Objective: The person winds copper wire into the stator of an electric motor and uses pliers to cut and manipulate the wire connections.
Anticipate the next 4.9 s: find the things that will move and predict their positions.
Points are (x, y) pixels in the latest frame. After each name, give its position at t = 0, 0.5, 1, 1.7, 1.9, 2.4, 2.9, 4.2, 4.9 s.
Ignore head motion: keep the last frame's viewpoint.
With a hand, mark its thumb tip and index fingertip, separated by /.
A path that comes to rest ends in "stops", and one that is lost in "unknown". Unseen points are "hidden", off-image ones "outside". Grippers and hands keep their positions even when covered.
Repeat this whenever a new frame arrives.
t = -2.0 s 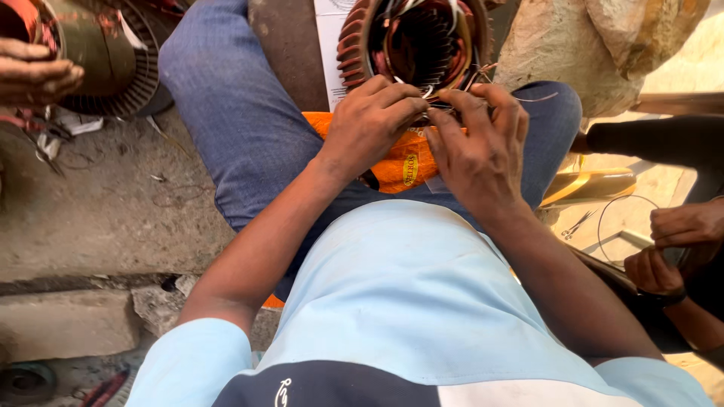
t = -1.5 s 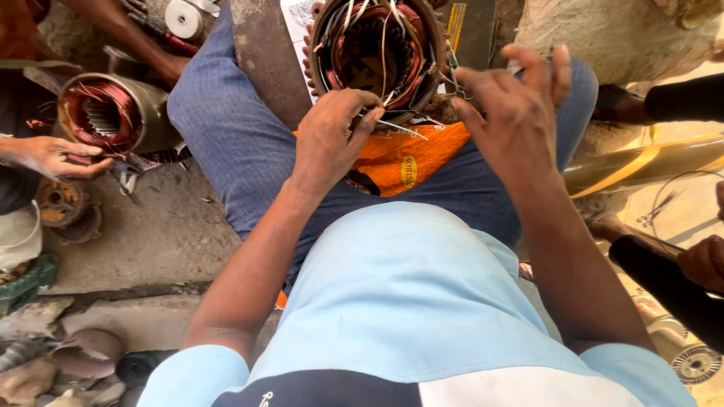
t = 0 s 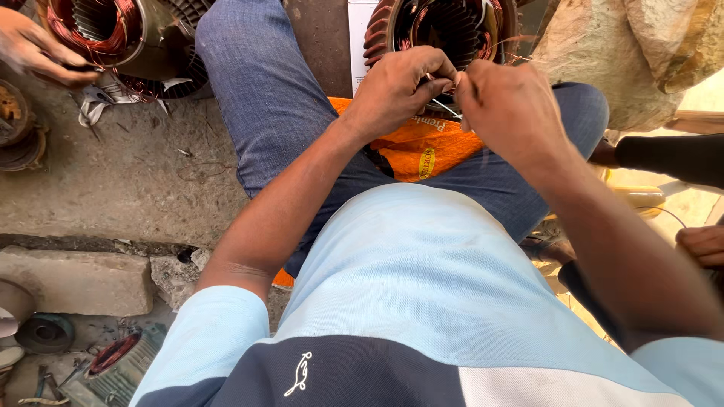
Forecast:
copper wire leads: (456, 83) (469, 83) (469, 83) (469, 83) (469, 83) (469, 83) (432, 97) (439, 124) (444, 127)
left hand: (453, 82)/(452, 78) (406, 110)/(392, 99) (411, 109)/(408, 105) (401, 117)/(388, 123) (404, 118)/(388, 121) (415, 95)/(429, 69) (424, 102)/(425, 95) (404, 124)/(405, 113) (407, 126)/(406, 114)
right hand: (456, 80)/(468, 99) (549, 63)/(545, 76) (513, 113)/(507, 125) (517, 129)/(510, 138) (513, 126)/(507, 136) (531, 114)/(523, 125) (471, 107)/(433, 85) (484, 30)/(492, 33) (482, 31)/(483, 36)

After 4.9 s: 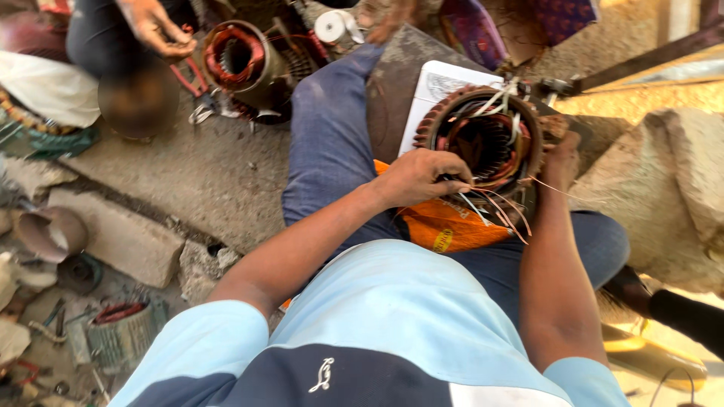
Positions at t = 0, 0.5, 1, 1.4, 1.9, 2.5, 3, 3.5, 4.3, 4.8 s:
yellow utility knife: hidden (642, 62) (445, 37) (416, 44) (187, 138) stops
copper wire leads: (498, 203) (492, 204) (493, 209) (498, 208) (490, 210) (481, 201) (491, 203) (486, 194) (489, 195) (491, 185)
left hand: (466, 192)/(468, 182) (465, 195)/(467, 185) (468, 201)/(472, 190) (470, 201)/(475, 190) (470, 201)/(474, 192) (473, 200)/(480, 191) (482, 195)/(483, 187) (481, 188)/(480, 180) stops
right hand: (556, 138)/(556, 142) (652, 94)/(668, 74) (476, 39)/(481, 23) (471, 48)/(482, 32) (516, 220)/(506, 188) (482, 212)/(489, 202) (511, 197)/(498, 209) (513, 204)/(499, 184) (510, 201)/(502, 185) (499, 184)/(492, 201)

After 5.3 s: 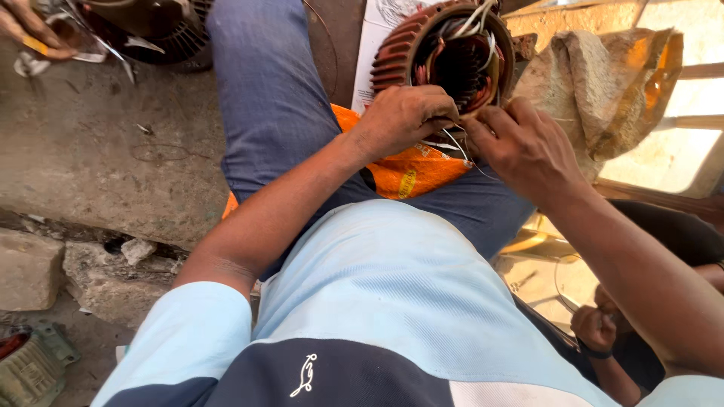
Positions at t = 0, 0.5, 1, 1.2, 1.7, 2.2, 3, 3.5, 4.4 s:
copper wire leads: (462, 129) (479, 133) (460, 113) (460, 115) (461, 117) (464, 118) (462, 118) (468, 126) (465, 126)
left hand: (454, 129)/(454, 120) (453, 126)/(457, 117) (448, 123)/(449, 112) (449, 120)/(445, 111) (450, 120)/(445, 111) (451, 123)/(451, 112) (448, 121)/(443, 114) stops
right hand: (483, 142)/(478, 124) (564, 129)/(542, 145) (496, 127)/(470, 107) (499, 121)/(470, 108) (498, 128)/(472, 113) (499, 118)/(469, 108) (482, 131)/(474, 114) (457, 117)/(454, 127) (482, 104)/(480, 119)

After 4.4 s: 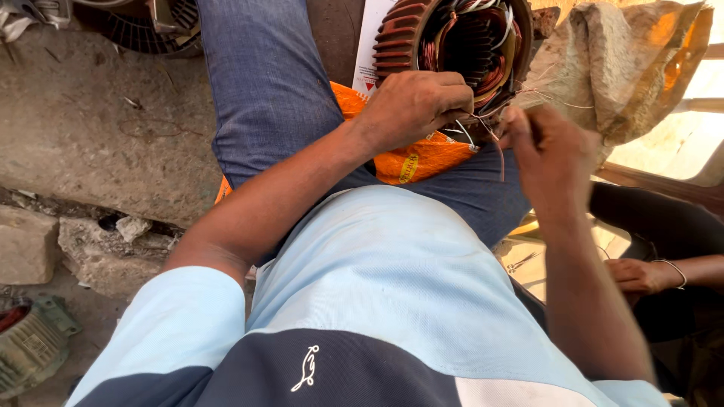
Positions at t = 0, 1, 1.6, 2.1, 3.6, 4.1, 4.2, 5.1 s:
combination pliers with one red handle: hidden hidden hidden hidden (516, 143) (516, 143) (516, 143) (528, 206)
copper wire leads: (489, 127) (476, 114) (480, 122) (480, 124) (421, 127) (393, 140) (416, 138) (424, 88)
left hand: (471, 117)/(465, 109) (470, 122)/(466, 111) (465, 119)/(466, 110) (465, 120)/(464, 112) (417, 118)/(413, 115) (385, 144)/(389, 135) (407, 150)/(413, 140) (425, 83)/(421, 84)
right hand: (511, 106)/(505, 121) (514, 127)/(497, 118) (496, 124)/(495, 128) (477, 120)/(489, 124) (470, 173)/(470, 178) (461, 165)/(471, 168) (467, 167)/(476, 169) (518, 199)/(520, 160)

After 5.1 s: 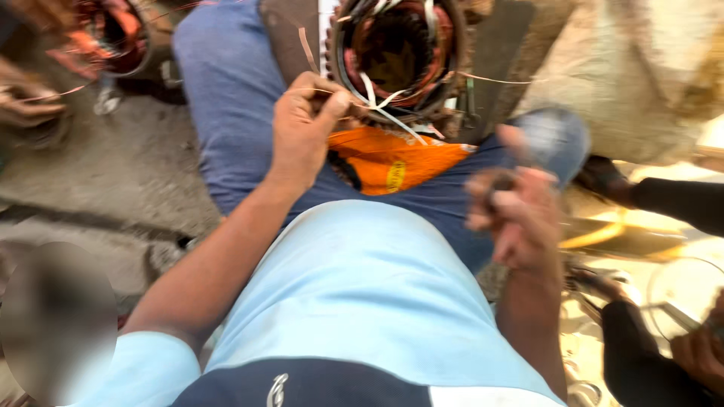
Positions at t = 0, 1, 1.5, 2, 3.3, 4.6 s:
combination pliers with one red handle: (498, 194) (428, 143) (388, 144) (378, 142) (383, 134) (391, 143)
copper wire leads: (345, 99) (350, 100) (345, 95) (350, 94) (358, 95) (359, 91)
left hand: (342, 95)/(341, 96) (345, 98)/(345, 103) (346, 90)/(347, 98) (348, 92)/(349, 98) (352, 99)/(354, 101) (349, 86)/(355, 88)
right hand: (485, 189)/(482, 144) (430, 196)/(435, 185) (413, 195)/(400, 172) (393, 192)/(389, 186) (398, 150)/(385, 166) (401, 170)/(389, 180)

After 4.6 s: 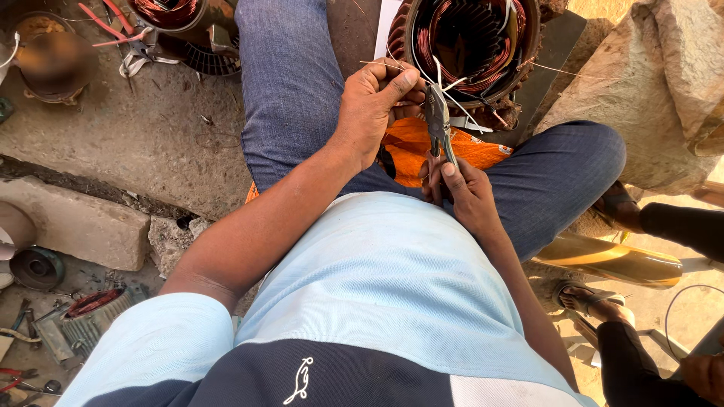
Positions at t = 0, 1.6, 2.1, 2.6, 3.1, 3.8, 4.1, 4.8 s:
combination pliers with one red handle: (439, 136) (453, 189) (571, 170) (551, 180) (553, 159) (572, 166) (563, 170) (551, 160)
left hand: (413, 73)/(416, 76) outside (435, 126)/(450, 103) (446, 138)/(445, 136) (453, 144)/(449, 145) (455, 134)/(451, 135) (455, 135)/(449, 135) (450, 128)/(448, 129)
right hand: (445, 164)/(428, 173) (461, 227)/(449, 221) (555, 211)/(545, 188) (567, 216)/(550, 182) (599, 194)/(580, 167) (630, 197)/(608, 173) (618, 205)/(591, 178) (599, 184)/(589, 163)

